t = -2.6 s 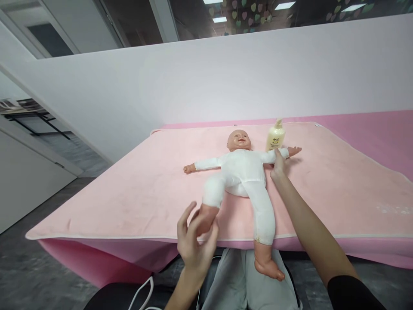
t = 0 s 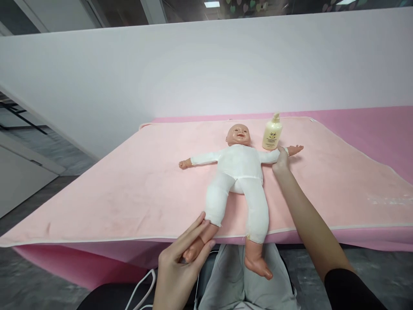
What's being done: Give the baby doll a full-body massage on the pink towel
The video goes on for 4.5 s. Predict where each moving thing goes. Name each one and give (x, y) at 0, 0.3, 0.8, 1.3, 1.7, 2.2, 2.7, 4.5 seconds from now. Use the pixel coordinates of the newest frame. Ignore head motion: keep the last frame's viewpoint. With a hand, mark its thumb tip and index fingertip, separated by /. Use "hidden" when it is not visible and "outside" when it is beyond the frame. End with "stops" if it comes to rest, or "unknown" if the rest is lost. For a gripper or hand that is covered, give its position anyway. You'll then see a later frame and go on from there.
left hand: (209, 242)/(208, 222) (218, 196)/(220, 181) (216, 190)/(212, 174) (211, 214)/(191, 196) (227, 184)/(224, 171) (219, 213)/(214, 198) (225, 186)/(221, 172) (220, 234)/(211, 216)
right hand: (277, 145)/(287, 139) (255, 147)/(262, 136) (242, 159)/(243, 155) (271, 149)/(282, 144) (244, 160)/(243, 155) (258, 147)/(262, 145) (252, 151)/(255, 149) (267, 147)/(270, 144)

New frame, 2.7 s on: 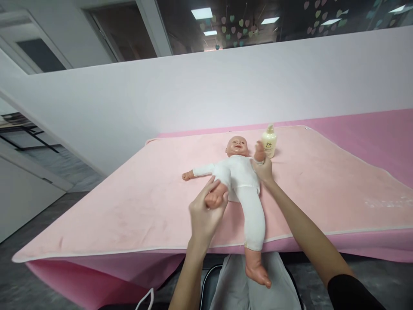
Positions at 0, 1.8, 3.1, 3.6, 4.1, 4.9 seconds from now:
left hand: (225, 194)/(220, 182) (221, 241)/(212, 223) (215, 257)/(205, 221) (226, 176)/(221, 172) (210, 166)/(206, 167) (225, 167)/(226, 155)
right hand: (250, 160)/(253, 158) (264, 155)/(267, 152) (278, 159)/(295, 155) unknown

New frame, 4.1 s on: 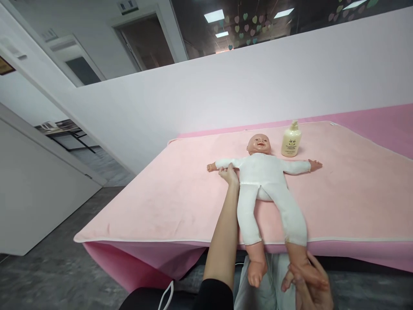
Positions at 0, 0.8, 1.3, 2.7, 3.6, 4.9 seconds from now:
left hand: (231, 164)/(226, 164) (247, 164)/(248, 152) (238, 162)/(232, 152) (231, 164)/(226, 158) (240, 164)/(235, 152) unknown
right hand: (289, 275)/(303, 248) (273, 162)/(280, 159) (300, 205)/(309, 197) (282, 260)/(281, 250) (276, 198)/(281, 189) (303, 226)/(326, 221)

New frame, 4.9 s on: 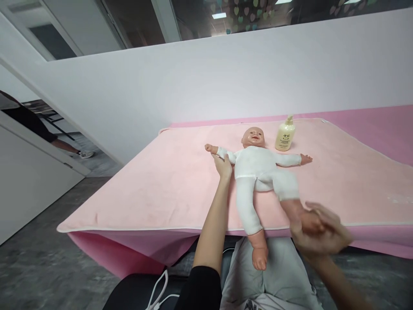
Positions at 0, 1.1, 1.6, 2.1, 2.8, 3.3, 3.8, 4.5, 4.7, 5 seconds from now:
right hand: (292, 213)/(314, 208) (290, 244)/(293, 252) (288, 244)/(291, 248) (371, 229)/(363, 224) (297, 185)/(286, 183) (289, 167)/(278, 170) (305, 149)/(302, 149) (307, 146)/(305, 149) (314, 145)/(306, 150) (315, 148)/(307, 150)

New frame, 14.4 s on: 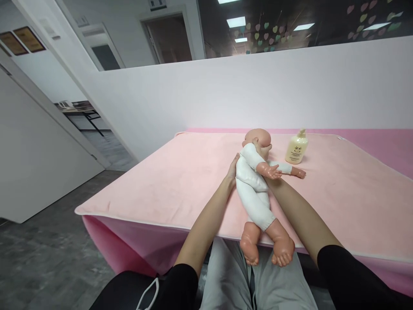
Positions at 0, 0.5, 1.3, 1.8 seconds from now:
baby doll in white bodysuit: (252, 181) (248, 181) (249, 178) (245, 176)
left hand: (240, 154)/(253, 158) (247, 165)/(244, 147) (223, 153)/(230, 155) (231, 155)/(235, 159)

